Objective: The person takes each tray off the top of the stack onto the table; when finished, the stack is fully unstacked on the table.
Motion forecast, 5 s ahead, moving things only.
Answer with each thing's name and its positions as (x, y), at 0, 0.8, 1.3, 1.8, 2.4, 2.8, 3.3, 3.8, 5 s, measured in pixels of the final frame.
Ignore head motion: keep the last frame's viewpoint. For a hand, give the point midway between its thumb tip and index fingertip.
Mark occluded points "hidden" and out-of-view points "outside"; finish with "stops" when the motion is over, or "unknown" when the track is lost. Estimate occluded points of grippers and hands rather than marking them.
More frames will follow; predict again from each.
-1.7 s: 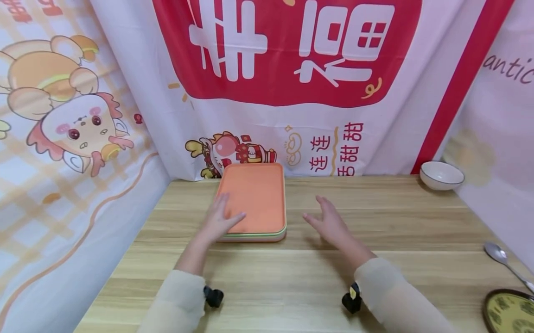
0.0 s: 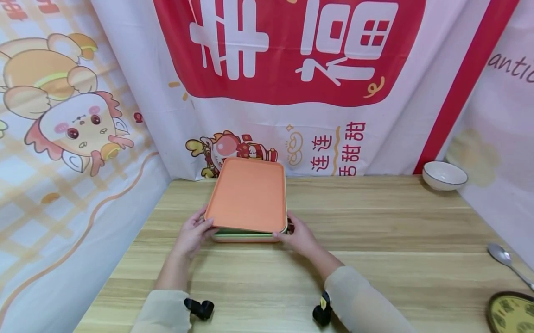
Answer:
orange tray: (249, 194) (205, 191) (172, 203) (171, 215) stops
left hand: (207, 212) (156, 217) (119, 230) (119, 236) (120, 244) (117, 246) (124, 235) (177, 222) (208, 228)

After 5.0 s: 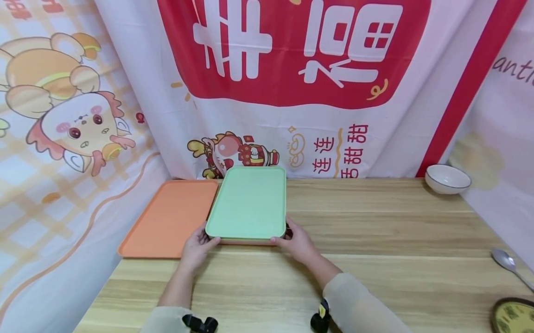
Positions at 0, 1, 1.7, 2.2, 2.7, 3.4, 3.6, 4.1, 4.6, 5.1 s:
green tray: (249, 202) (249, 197) (274, 183) (320, 186) (337, 201) (327, 206) (323, 205) (320, 206) stops
right hand: (274, 225) (275, 214) (308, 209) (356, 212) (373, 222) (363, 226) (358, 226) (352, 228) (352, 231) (343, 210)

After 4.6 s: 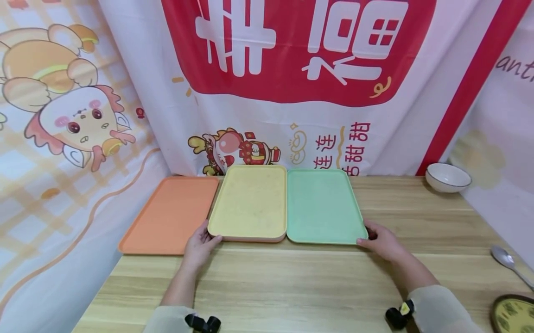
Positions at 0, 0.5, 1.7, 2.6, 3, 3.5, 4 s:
yellow tray: (250, 202) (250, 202) (250, 201) (255, 195) (280, 185) (339, 174) (389, 178)
right hand: (354, 229) (345, 208) (278, 220) (284, 211) (313, 205) (375, 198) (438, 200)

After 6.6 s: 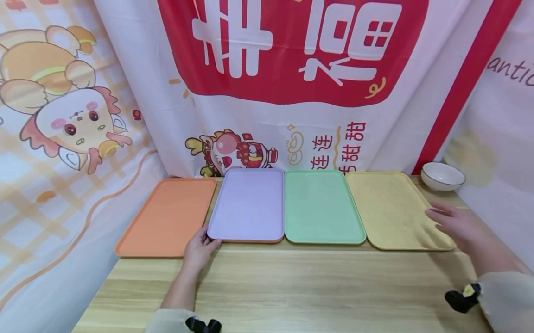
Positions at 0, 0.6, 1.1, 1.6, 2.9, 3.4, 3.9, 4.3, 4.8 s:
purple tray: (249, 203) (249, 203) (249, 203) (249, 203) (250, 200) (266, 198) (304, 196) (323, 199) (325, 226)
right hand: (422, 207) (345, 202) (294, 215) (279, 224) (277, 216) (300, 214) (345, 214) (367, 209) (375, 219)

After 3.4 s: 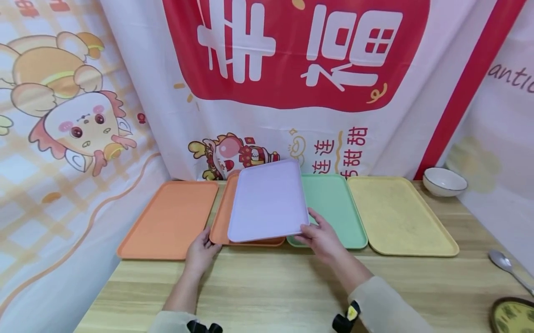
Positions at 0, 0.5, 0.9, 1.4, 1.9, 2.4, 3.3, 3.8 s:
purple tray: (268, 201) (305, 199) (325, 203) (327, 230) (325, 260) (332, 277) (326, 292) hidden
right hand: (301, 217) (346, 218) (368, 213) (376, 223) (371, 231) (366, 234) (358, 246) unknown

